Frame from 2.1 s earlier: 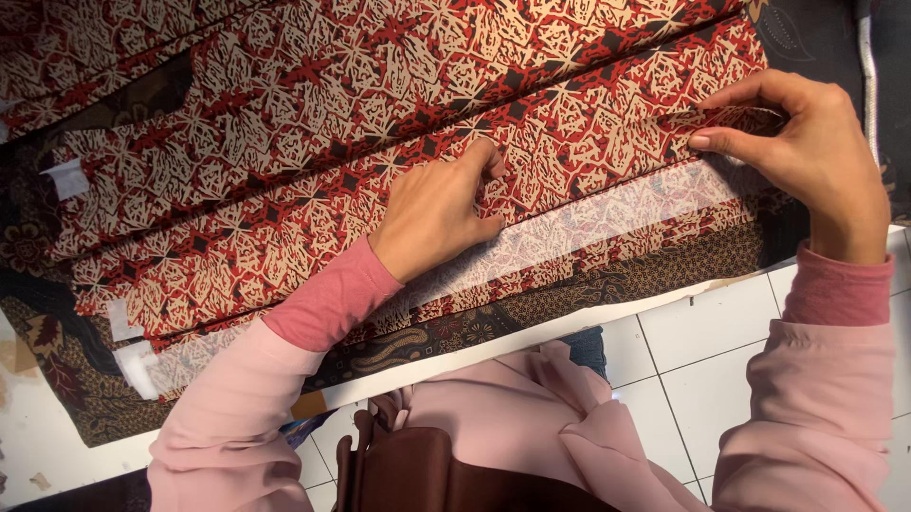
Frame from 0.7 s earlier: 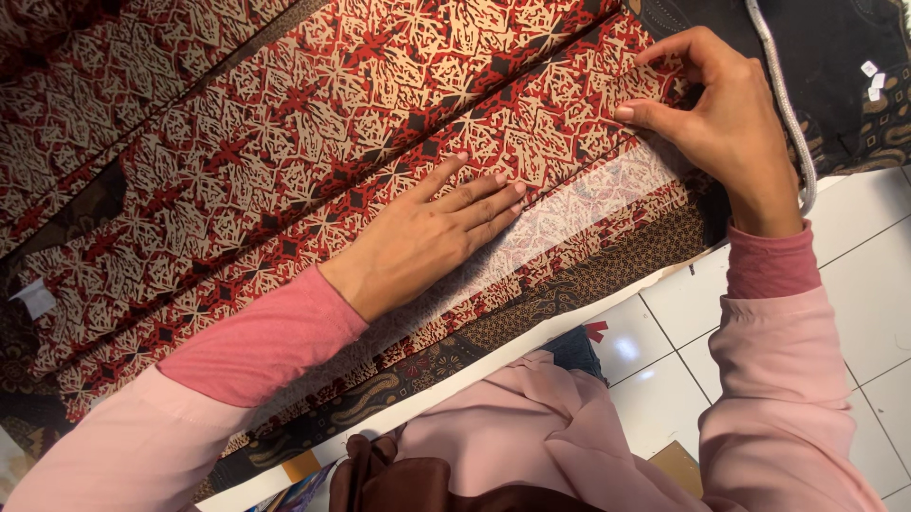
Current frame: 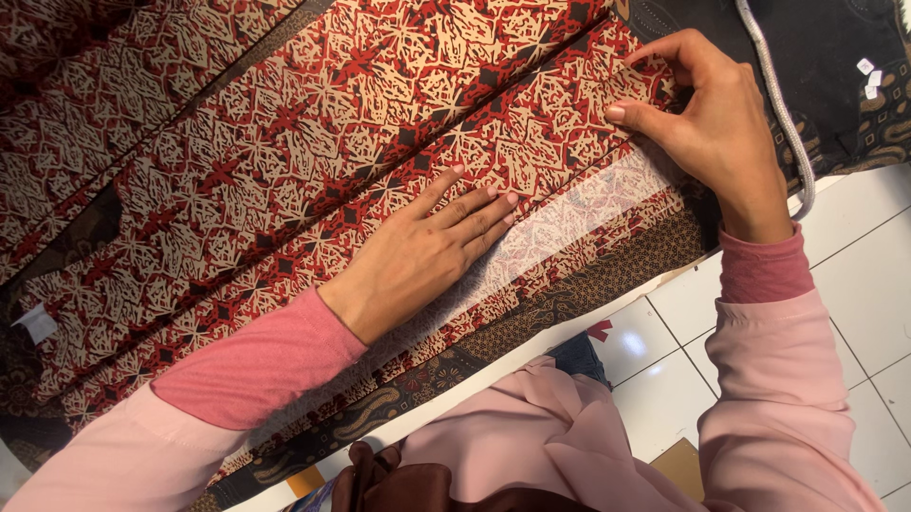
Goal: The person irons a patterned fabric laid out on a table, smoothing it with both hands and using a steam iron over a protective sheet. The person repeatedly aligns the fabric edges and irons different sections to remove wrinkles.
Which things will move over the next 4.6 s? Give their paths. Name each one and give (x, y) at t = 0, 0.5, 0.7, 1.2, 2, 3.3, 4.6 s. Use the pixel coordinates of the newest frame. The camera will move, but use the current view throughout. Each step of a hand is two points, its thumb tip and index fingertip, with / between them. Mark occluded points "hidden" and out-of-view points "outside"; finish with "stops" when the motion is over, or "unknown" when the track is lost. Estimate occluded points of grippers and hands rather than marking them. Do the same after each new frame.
left hand: (465, 251)/(510, 208) (460, 254)/(522, 210) (442, 259)/(533, 195) (496, 241)/(578, 187) (545, 206)/(592, 175) (549, 199)/(607, 172) (548, 204)/(610, 170)
right hand: (615, 114)/(640, 65) (632, 104)/(652, 63) (636, 108)/(659, 59) (643, 116)/(670, 62) (648, 120)/(680, 57) (673, 110)/(690, 63) (676, 181)/(724, 115)

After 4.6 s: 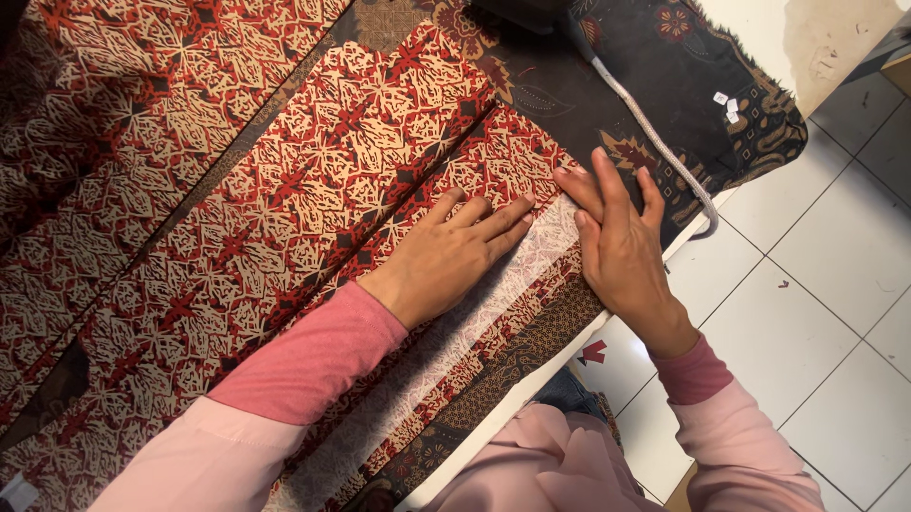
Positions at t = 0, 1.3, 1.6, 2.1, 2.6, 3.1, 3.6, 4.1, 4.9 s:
left hand: (480, 254)/(525, 214) (476, 260)/(514, 227) (477, 260)/(511, 228) (483, 261)/(510, 230) (488, 264)/(512, 231) (485, 258)/(510, 228) (481, 260)/(507, 230) (459, 268)/(423, 221) (462, 280)/(428, 227)
right hand: (581, 212)/(597, 154) (577, 216)/(580, 193) (586, 211)/(603, 178) (524, 258)/(534, 205) (527, 256)/(538, 203) (576, 212)/(577, 166) (553, 237)/(533, 205) (509, 281)/(499, 223) (501, 299)/(495, 226)

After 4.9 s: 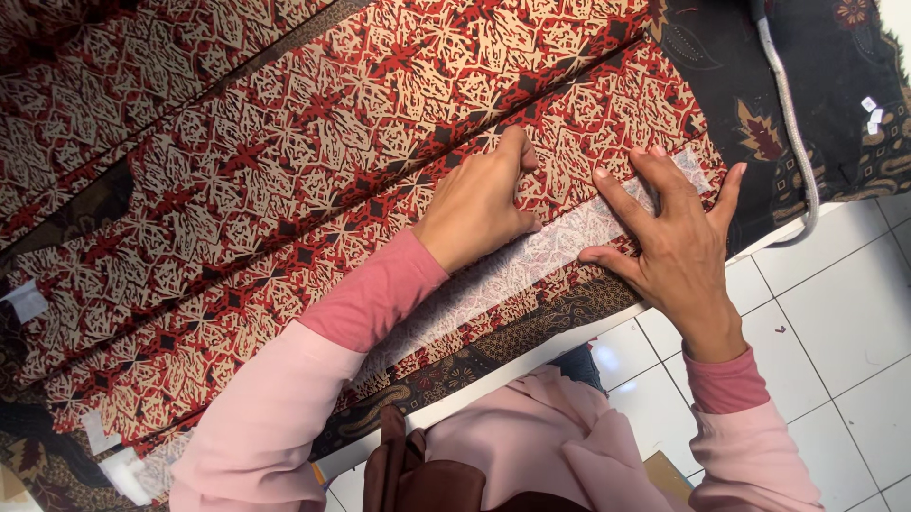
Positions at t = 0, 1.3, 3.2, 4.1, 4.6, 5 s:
red and cream batik fabric panel with white strip: (363, 199) (362, 199) (344, 221) (344, 221) (348, 221) (356, 220)
left hand: (536, 224)/(521, 155) (535, 214)/(513, 161) (547, 222)/(587, 201) (496, 239)/(467, 178) (483, 268)/(465, 195) (475, 268)/(455, 202)
right hand: (576, 257)/(597, 177) (573, 307)/(563, 208) unknown

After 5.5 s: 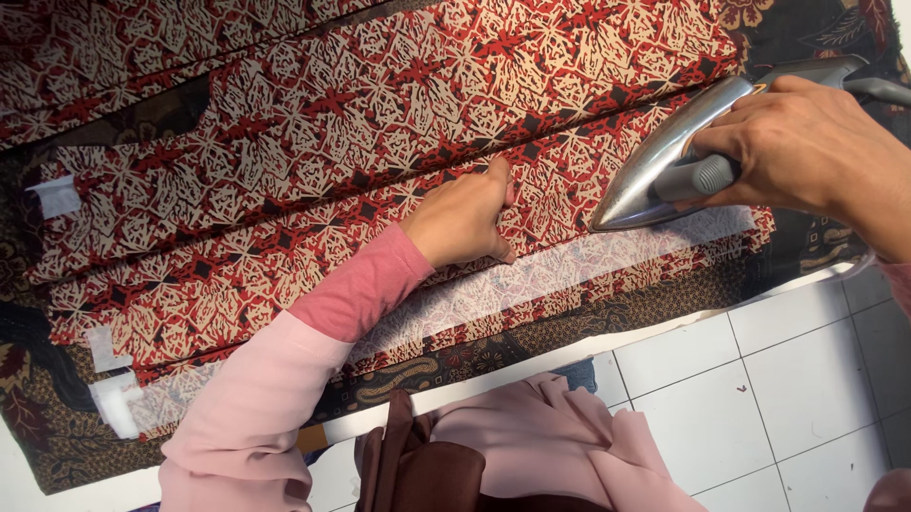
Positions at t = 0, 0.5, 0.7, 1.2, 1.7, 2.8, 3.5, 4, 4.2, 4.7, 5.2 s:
red and cream batik fabric panel with white strip: (399, 178) (393, 183) (398, 182) (390, 183) (391, 174) (385, 163) (383, 164) (387, 162) (380, 160) (387, 161) (355, 176)
silver steam iron with grey handle: (709, 154) (702, 156) (676, 168) (625, 175) (619, 165) (535, 200) (530, 201) (536, 196) (525, 199) (457, 240) (459, 244)
left hand: (509, 262)/(499, 192) (507, 262)/(493, 186) (507, 263)/(492, 189) (466, 272)/(455, 200) (433, 274)/(417, 205) (380, 283)/(367, 215) (356, 304)/(329, 234) (356, 306)/(332, 241) (353, 307)/(328, 238) (309, 315)/(292, 250) (262, 339)/(241, 277)
right hand: (699, 209)/(695, 154) (692, 210)/(695, 161) (663, 220)/(664, 169) (618, 224)/(642, 186) (612, 212)/(622, 171) (526, 250)/(545, 208) (522, 253)/(544, 203) (530, 239)/(553, 194) (517, 241)/(536, 195) (439, 281)/(463, 235) (446, 282)/(470, 237)

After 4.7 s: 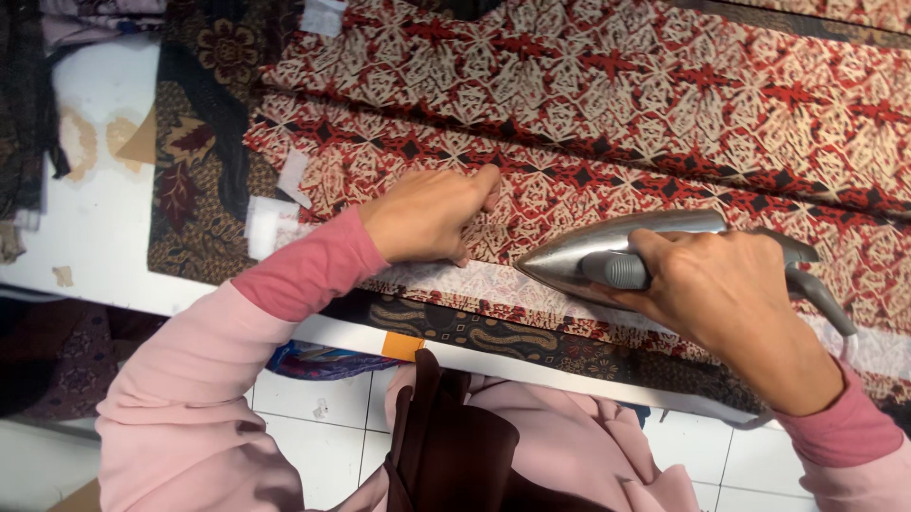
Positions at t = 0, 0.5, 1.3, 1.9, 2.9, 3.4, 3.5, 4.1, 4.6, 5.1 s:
red and cream batik fabric panel with white strip: (605, 159) (585, 156) (583, 152) (569, 154) (567, 153) (571, 165) (565, 165) (602, 190) stops
silver steam iron with grey handle: (648, 263) (632, 271) (594, 271) (522, 268) (462, 256) (395, 242) (381, 239) (479, 258) (861, 355) outside
left hand: (459, 255)/(481, 191) (417, 254)/(431, 191) (417, 254)/(425, 184) (337, 235)/(343, 174) (341, 236)/(332, 173) (278, 200)/(273, 160) (247, 156)/(244, 133) (333, 200)/(338, 168) (386, 267)/(363, 189) (356, 258)/(359, 243)
right hand: (608, 289)/(654, 262) (609, 293)/(653, 266) (569, 289)/(617, 262) (505, 281)/(560, 252) (455, 268)/(506, 236) (372, 241)/(409, 211) (358, 236)/(395, 208) (426, 263)/(447, 234) (744, 333)/(780, 284) outside

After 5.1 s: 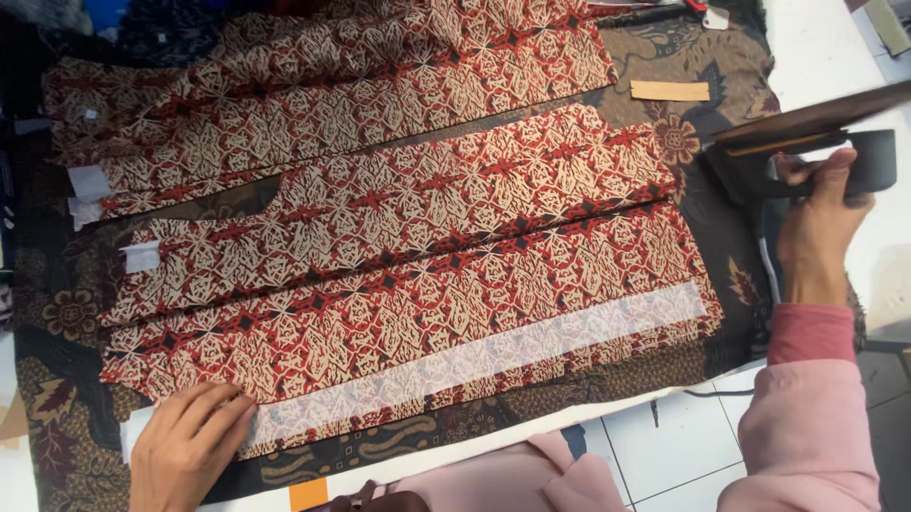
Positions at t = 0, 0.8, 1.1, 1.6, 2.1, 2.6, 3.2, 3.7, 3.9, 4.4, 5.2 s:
red and cream batik fabric panel with white strip: (413, 270) (429, 289) (444, 282) (484, 250) (496, 237) (411, 285) (430, 272) (435, 271) (437, 268) stops
silver steam iron with grey handle: (797, 149) (791, 190) stops
left hand: (245, 413)/(242, 397) (197, 257)/(192, 234) (245, 263)/(244, 242) (528, 429)/(556, 419) (503, 399)/(535, 393) (252, 411)/(260, 388) (473, 331)/(455, 291) (558, 305)/(543, 269) (566, 306)/(551, 267) (567, 311)/(555, 267) (577, 292)/(611, 288)
right hand: (843, 151)/(829, 149) (601, 162)/(594, 153) (607, 199)/(603, 172) (498, 368)/(505, 325) (479, 359)/(487, 319) (646, 319)/(640, 301) (647, 287)/(651, 268) (658, 277)/(664, 256) (657, 275)/(674, 246) (655, 278)/(679, 245) (667, 274)/(695, 244)

